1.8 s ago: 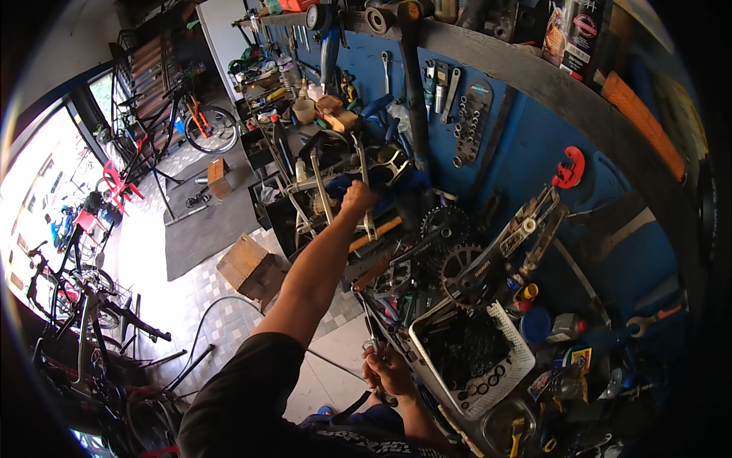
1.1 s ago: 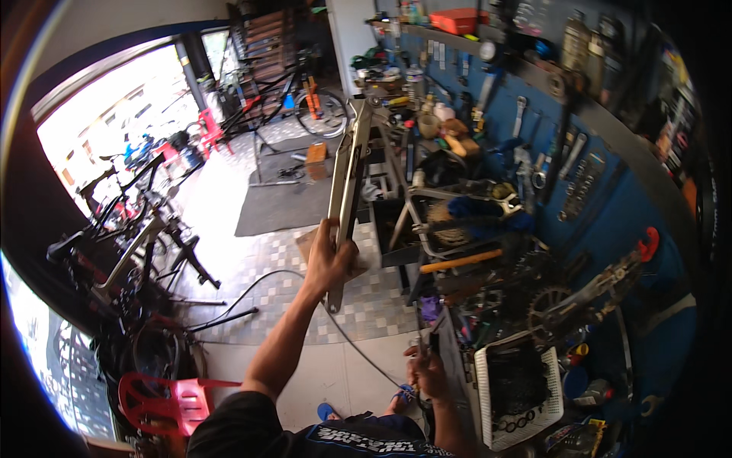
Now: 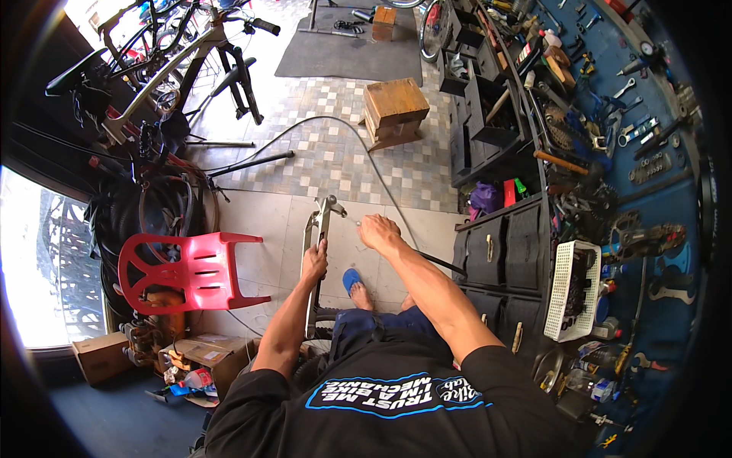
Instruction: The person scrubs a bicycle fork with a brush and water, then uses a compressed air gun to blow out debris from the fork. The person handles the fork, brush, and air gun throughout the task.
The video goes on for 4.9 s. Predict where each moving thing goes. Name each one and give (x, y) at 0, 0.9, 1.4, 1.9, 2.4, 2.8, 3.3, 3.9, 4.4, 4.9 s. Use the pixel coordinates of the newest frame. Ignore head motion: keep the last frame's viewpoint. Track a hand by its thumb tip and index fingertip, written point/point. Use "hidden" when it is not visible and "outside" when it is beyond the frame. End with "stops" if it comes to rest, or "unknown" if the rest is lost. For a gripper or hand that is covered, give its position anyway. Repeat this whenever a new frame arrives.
silver bicycle fork (rear swingarm): (317, 261) (342, 256) (366, 239) (358, 251) (356, 250) (387, 199) (417, 190) (363, 220) (351, 235) (351, 231)
compressed air gun with hose: (361, 224) (403, 234) (406, 221) (399, 218) (397, 217) (410, 200) (474, 188) (401, 202) (385, 202) (401, 210)
left hand: (326, 238)/(325, 256) (349, 234)/(347, 252) (373, 226)/(369, 247) (360, 227)/(361, 248) (364, 230)/(364, 243) (386, 177)/(388, 185) (393, 168)/(391, 178) (368, 208)/(357, 215) (359, 228)/(348, 233) (360, 229)/(350, 234)
right hand: (364, 230)/(369, 232) (401, 237)/(406, 237) (409, 225)/(409, 226) (398, 222)/(401, 225) (394, 219)/(402, 225) (393, 219)/(402, 199) (455, 195)/(457, 192) (405, 204)/(410, 207) (393, 206)/(389, 205) (407, 212)/(407, 212)

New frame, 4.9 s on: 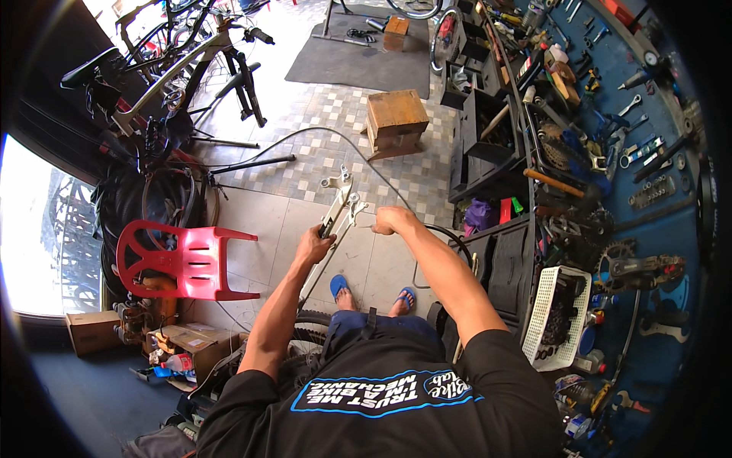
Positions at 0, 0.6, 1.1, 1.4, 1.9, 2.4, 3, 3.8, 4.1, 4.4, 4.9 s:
silver bicycle fork (rear swingarm): (326, 237) (330, 240) (326, 234) (333, 230) (337, 235) (338, 234) (382, 236) (371, 238) (397, 244) (423, 257) (456, 280)
compressed air gun with hose: (377, 220) (368, 209) (376, 217) (365, 211) (355, 202) (358, 204) (429, 243) (510, 306) (501, 310) (488, 316) (498, 305)
left hand: (335, 236)/(325, 240) (338, 238)/(326, 242) (337, 239)/(325, 243) (340, 241)/(327, 242) (343, 248)/(330, 248) (343, 250)/(330, 249) (378, 256)/(364, 250) (385, 211)/(373, 224) (425, 242)/(408, 265) (449, 261)/(426, 284) (478, 291)/(450, 311)
right hand: (383, 221)/(383, 221) (370, 217)/(367, 216) (374, 224)/(381, 222) (359, 216)/(370, 216) (356, 206)/(356, 207) (363, 208)/(363, 207) (427, 251)/(435, 254) (499, 299)/(502, 305) (498, 306)/(499, 314) (483, 315)/(484, 322) (493, 300)/(495, 307)

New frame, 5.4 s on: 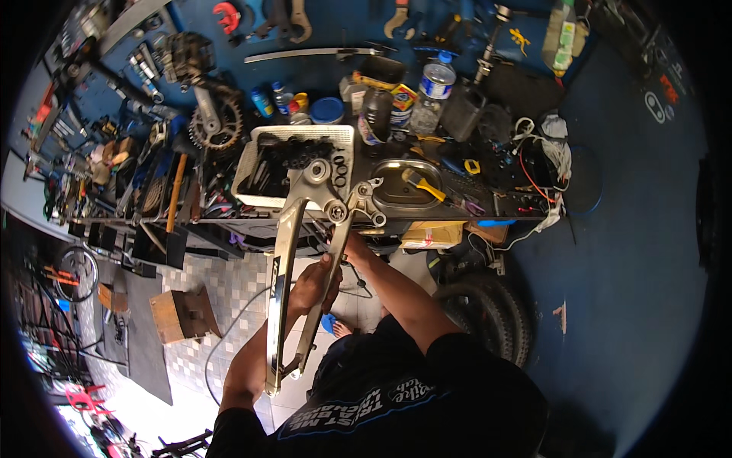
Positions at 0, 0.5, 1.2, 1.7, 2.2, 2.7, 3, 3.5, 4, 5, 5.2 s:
silver bicycle fork (rear swingarm): (302, 273) (336, 235) (342, 233) (364, 237) (360, 237) (362, 243) (362, 243) (367, 246) (361, 240) (353, 236) (355, 236)
yellow-handled brush: (423, 184) (423, 184) (423, 174) (404, 182) (408, 175) (410, 184) (413, 182) (414, 187) (419, 183) (410, 182) (407, 181)
left hand: (321, 254)/(336, 280) (358, 216)/(362, 243) (367, 214)/(372, 238) (374, 212)/(374, 240) (374, 220)/(372, 238) (371, 230)/(370, 235) (370, 232)/(369, 238) (370, 229)/(369, 235) (370, 230)/(371, 235) (370, 212)/(370, 239) (366, 215)/(368, 241)
right hand: (326, 245)/(328, 241) (433, 207)/(441, 190) (410, 174)/(416, 173) (387, 187)/(389, 183) (394, 179)/(399, 176) (396, 182)/(405, 181) (401, 178)/(406, 178) (403, 185)/(407, 183) (408, 184)/(412, 181) (398, 178)/(401, 176) (398, 180)/(399, 174)

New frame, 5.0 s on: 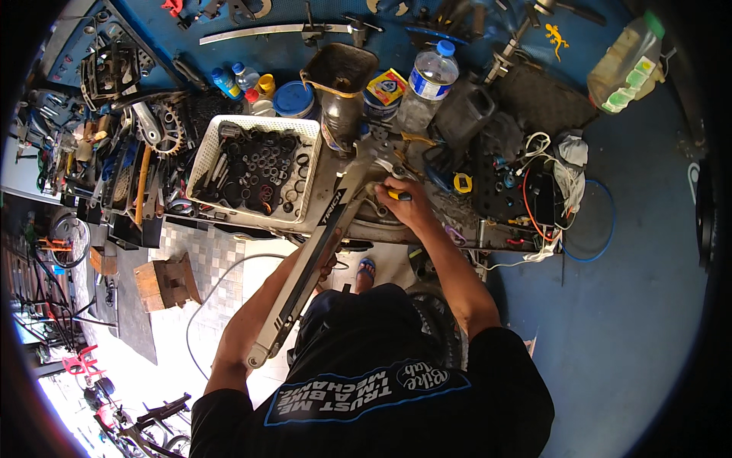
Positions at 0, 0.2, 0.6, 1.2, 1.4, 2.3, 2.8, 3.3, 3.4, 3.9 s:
silver bicycle fork (rear swingarm): (316, 248) (319, 248) (315, 248) (323, 252) (330, 252) (319, 253) stops
yellow-handled brush: (392, 194) (389, 192) (389, 187) (380, 193) (397, 187) (399, 213) (405, 201) (396, 192) (389, 204) (379, 209)
left hand: (338, 225)/(335, 253) (333, 227)/(333, 254) (338, 228)/(335, 253) (339, 244)/(338, 250) (338, 246)/(340, 247) (339, 235)/(337, 255) (339, 229)/(335, 256) stops
right hand: (377, 188)/(382, 185) (377, 190)/(380, 183) (375, 188)/(381, 184) (369, 183)/(380, 186) (383, 186)/(393, 185) (390, 214)/(387, 206) (391, 197)/(392, 188) (382, 194)/(383, 186) (380, 199)/(381, 190) (371, 209)/(367, 197)

